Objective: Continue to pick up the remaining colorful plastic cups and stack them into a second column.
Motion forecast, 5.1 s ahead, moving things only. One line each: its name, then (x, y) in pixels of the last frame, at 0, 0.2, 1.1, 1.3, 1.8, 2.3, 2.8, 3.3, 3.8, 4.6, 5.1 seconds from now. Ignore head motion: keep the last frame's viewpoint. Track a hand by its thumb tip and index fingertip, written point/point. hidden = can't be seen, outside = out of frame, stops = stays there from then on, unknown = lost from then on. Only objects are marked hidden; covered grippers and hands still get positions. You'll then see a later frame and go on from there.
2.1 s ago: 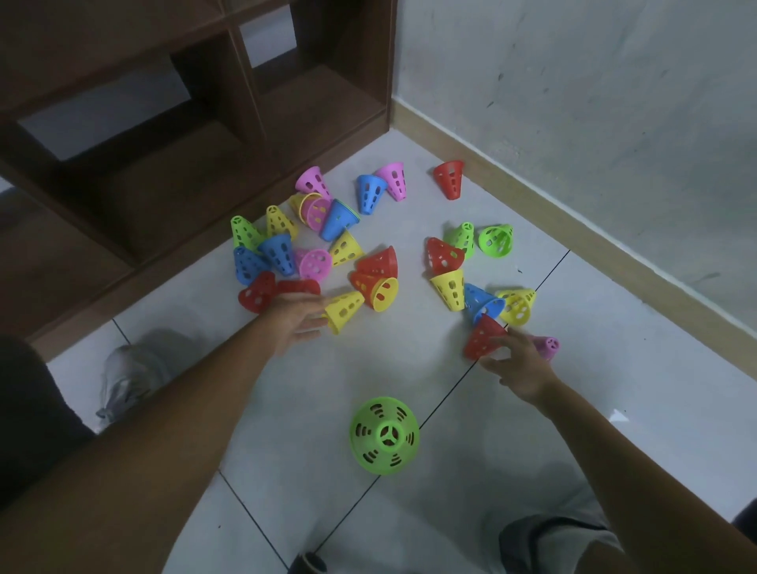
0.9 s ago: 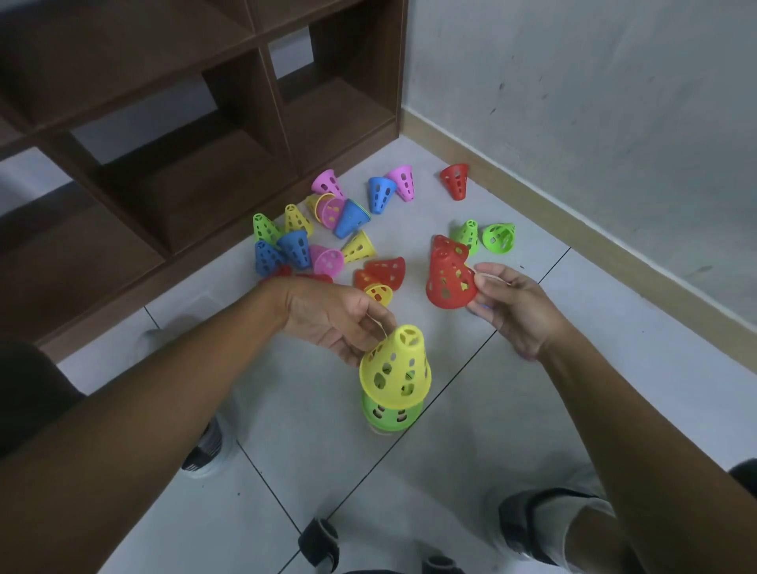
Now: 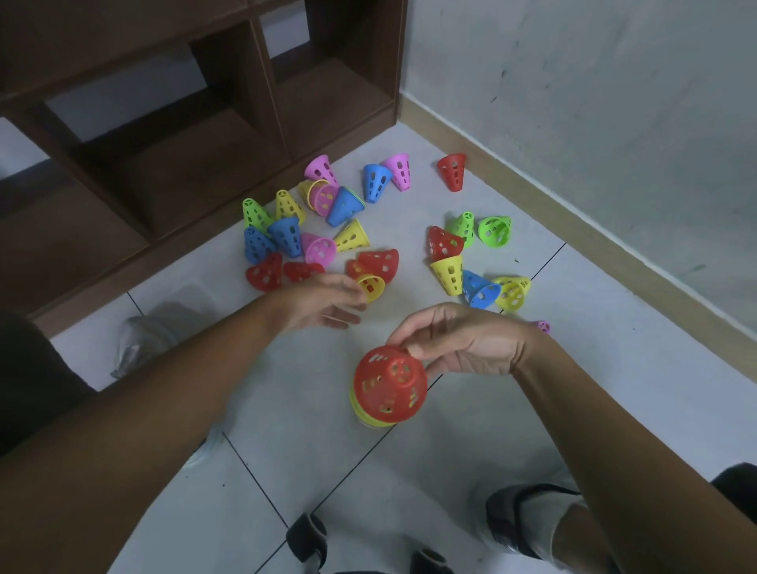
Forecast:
red plastic cup: (390, 382) (386, 392) (378, 401) (378, 401) (378, 401) (378, 401) (378, 401) (378, 401) hidden hidden hidden
red cup with yellow cup nested inside: (365, 282) (365, 282) (365, 271) (374, 277) (428, 266) (451, 265) (457, 313) (432, 358) (392, 403) hidden hidden
pink cup with green cup nested inside: (541, 327) (541, 327) (541, 327) (541, 327) (522, 335) (529, 338) (517, 343) (511, 342) (473, 281) (390, 381) (385, 404)
left hand: (366, 297)/(365, 295) (369, 283)/(363, 270) (348, 281)/(349, 280) (351, 288)/(349, 283) (381, 285)/(378, 281) (395, 286)/(404, 273) (387, 310)/(399, 297) (382, 345)/(398, 340) (369, 362)/(383, 357) (305, 307)/(304, 295) (316, 281)/(304, 261)
right hand: (410, 354)/(386, 347) (407, 365)/(388, 355) (495, 326)/(497, 314) (526, 340)/(542, 315) (517, 346)/(529, 332) (528, 346)/(534, 336) (502, 353)/(522, 336) (497, 349)/(505, 335) (460, 299)/(447, 278) (395, 423)/(364, 362) (430, 398)/(391, 334)

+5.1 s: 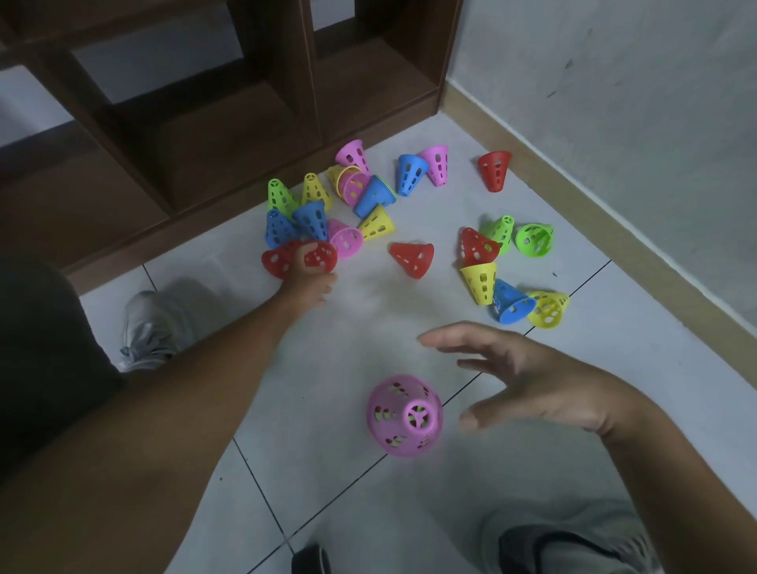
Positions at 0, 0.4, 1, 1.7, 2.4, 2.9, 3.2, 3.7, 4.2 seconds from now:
stack of colorful plastic cups: (403, 417) (403, 417) (403, 417) (403, 417) (403, 417) (403, 417) (397, 424) (409, 379) (394, 302)
red plastic cup: (318, 257) (306, 254) (348, 267) (425, 321) (405, 407) (397, 420) hidden hidden hidden
blue plastic cup: (511, 303) (511, 303) (508, 300) (508, 322) (458, 278) (415, 392) (409, 389) (422, 349) (402, 275)
left hand: (338, 275)/(327, 252) (324, 271)/(302, 246) (338, 264)/(338, 261) (396, 304)/(423, 302) (376, 384)/(387, 369) (382, 368)/(390, 386) (374, 370)/(406, 395) (384, 327)/(422, 350) (382, 258)/(403, 276)
right hand: (461, 430)/(422, 349) (487, 323)/(496, 298) (500, 314)/(519, 290) (522, 320)/(529, 324) (503, 298)/(465, 266) (448, 379)/(426, 360) (440, 407)/(427, 372) (441, 376)/(411, 363) (418, 292)/(392, 299)

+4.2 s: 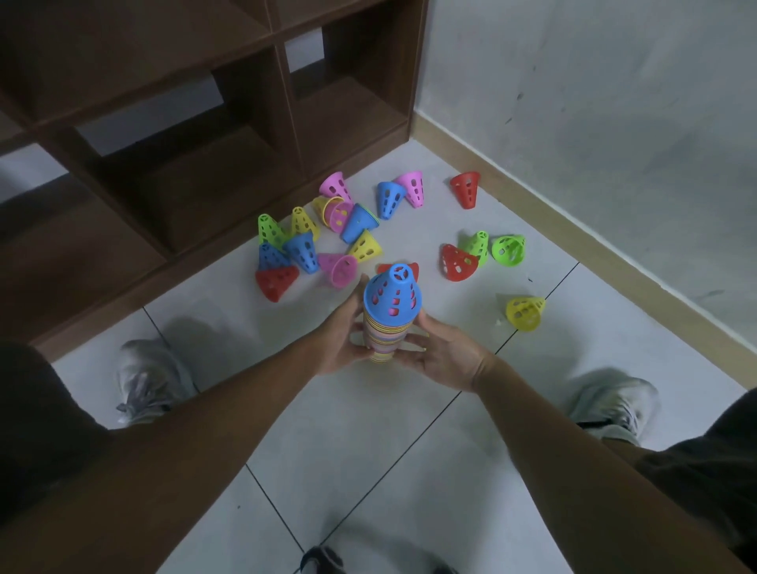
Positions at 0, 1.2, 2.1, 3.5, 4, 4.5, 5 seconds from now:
stack of colorful plastic cups: (388, 322) (382, 306) stops
red plastic cup: (276, 282) (278, 278) (349, 201) (381, 274) hidden hidden hidden
yellow plastic cup: hidden (444, 299) (436, 308) (412, 234) (389, 280) (389, 294) (389, 294)
pink plastic cup: (338, 269) (338, 269) (338, 269) (339, 265) (340, 260) (347, 251) (360, 196)
left hand: (373, 283)/(394, 297) (284, 288)/(272, 278) (324, 204)/(329, 192) (345, 256)/(341, 248) (353, 265)/(349, 254) (330, 252)/(332, 249) (339, 205)/(344, 191)
right hand: (409, 312)/(386, 319) (442, 327)/(449, 297) (451, 310)/(446, 296) (429, 225)/(410, 236) (417, 261)/(412, 276) (405, 279)/(398, 272) (410, 273)/(408, 270)

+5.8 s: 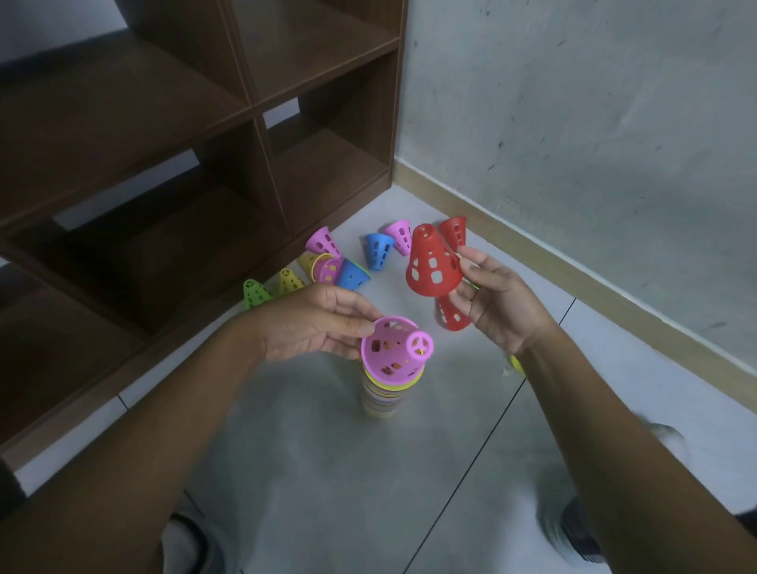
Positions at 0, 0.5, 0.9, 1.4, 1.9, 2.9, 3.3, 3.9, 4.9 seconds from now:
pink plastic cup: (396, 352) (379, 361) (379, 361) hidden hidden hidden hidden hidden hidden
red plastic cup: (432, 262) (419, 311) (404, 349) (394, 369) (394, 369) (394, 369) (394, 369) hidden hidden
yellow plastic cup: (359, 304) (359, 304) (359, 304) (367, 316) (367, 304) (393, 274) (395, 352) (390, 369) hidden
red plastic cup: (452, 314) (452, 314) (452, 314) (452, 314) (450, 303) (451, 263) (448, 246) (402, 325) (394, 362)
blue plastic cup: (262, 328) (262, 328) (262, 328) (262, 328) (262, 328) (262, 328) (262, 328) (262, 328) (272, 342)
left hand: (376, 330)/(384, 325) (349, 319)/(348, 323) (353, 332)/(354, 328) (368, 340)/(361, 304) (359, 328)/(352, 318) (381, 245)/(381, 236) (404, 341)/(413, 312) (300, 328)/(297, 312) (271, 347)/(262, 330)
right hand: (460, 266)/(455, 250) (450, 297)/(422, 283) (437, 335)/(417, 324) (463, 330)/(467, 314) (435, 328)/(446, 303) (481, 275)/(475, 260) (481, 254)/(454, 245) (434, 311)/(410, 303) (510, 364)/(526, 336)

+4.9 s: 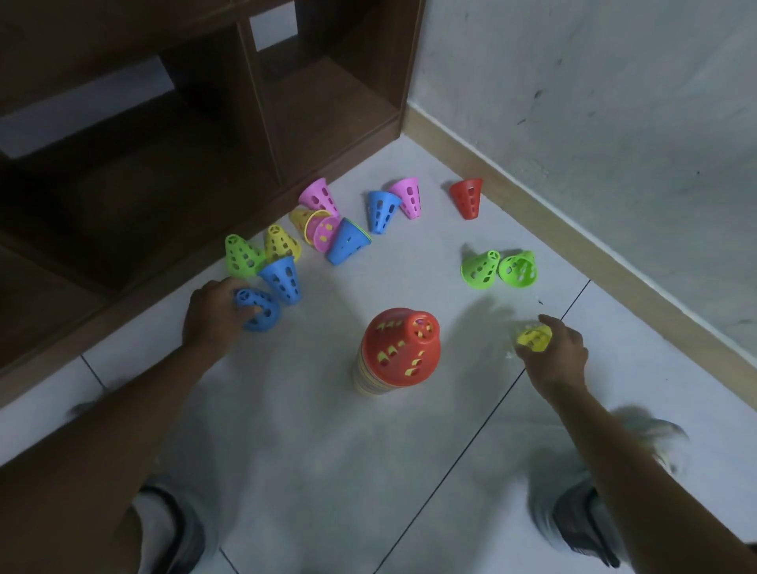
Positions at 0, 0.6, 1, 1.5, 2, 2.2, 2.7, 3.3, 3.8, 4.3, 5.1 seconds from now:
stack of colorful plastic cups: (390, 359) (390, 359) (390, 359) (390, 359) (390, 359) (390, 359) (390, 359) (390, 355) (379, 300) (371, 261) (366, 265)
blue plastic cup: (257, 308) (349, 251) (415, 262) (420, 316) (404, 345) (399, 341) hidden hidden hidden hidden hidden
yellow plastic cup: (533, 338) (533, 347) (519, 365) (517, 284) (521, 201) (442, 260) (396, 346) (408, 332) (389, 264) (376, 219) (369, 226)
blue plastic cup: (282, 278) (282, 278) (282, 278) (282, 278) (282, 278) (282, 278) (282, 278) (282, 278) (282, 278) (297, 285) (287, 205)
left hand: (256, 313)/(246, 293) (335, 243)/(335, 226) (414, 235)/(419, 212) (443, 292)/(442, 272) (397, 368)/(419, 310) (344, 334)/(355, 290) (292, 322)/(287, 309) (283, 318)/(280, 315) (277, 279)/(274, 269) (278, 282)/(281, 273) (260, 221)/(256, 208)
right hand: (518, 349)/(538, 320) (528, 355)/(539, 338) (520, 346)/(527, 353) (525, 274)/(541, 268) (519, 283)/(515, 156) (438, 332)/(439, 205) (399, 378)/(396, 305) (365, 404)/(389, 343) (361, 339)/(379, 299) (355, 301)/(374, 261) (486, 283)/(488, 259)

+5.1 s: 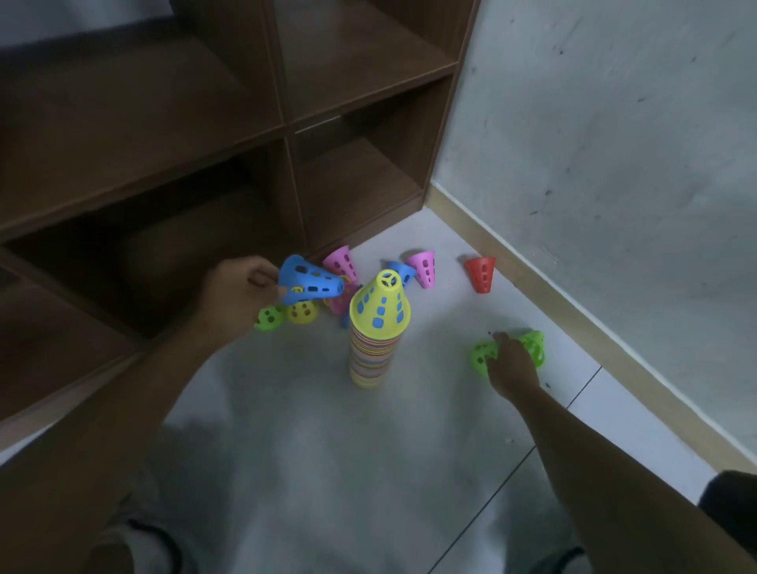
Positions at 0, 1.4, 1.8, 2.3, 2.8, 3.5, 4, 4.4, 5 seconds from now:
blue plastic cup: (309, 281) (380, 310) hidden hidden hidden hidden hidden hidden hidden
green plastic cup: (485, 356) (413, 276) (381, 301) (379, 304) (379, 304) (379, 304) (379, 304) (379, 304) hidden
green plastic cup: (270, 317) (270, 317) (270, 317) (266, 308) (267, 309) (272, 316) (319, 265) (383, 249) (388, 301)
green plastic cup: (531, 348) (531, 348) (531, 348) (531, 348) (531, 348) (491, 349) (491, 358) (492, 349) (485, 200)
left hand: (282, 295)/(281, 283) (349, 310)/(349, 292) (284, 316)/(280, 311) (278, 316)/(248, 287) (276, 323)/(261, 297) (265, 316)/(251, 304) (300, 245)/(287, 234) (371, 223)/(360, 207) (397, 296)/(389, 272)
right hand: (491, 362)/(495, 337) (438, 269)/(434, 232) (395, 293)/(394, 253) (483, 336)/(492, 315) (499, 367)/(516, 346) (478, 359)/(489, 342) (487, 348)/(490, 351) (498, 336)/(491, 336) (463, 227)/(497, 183)

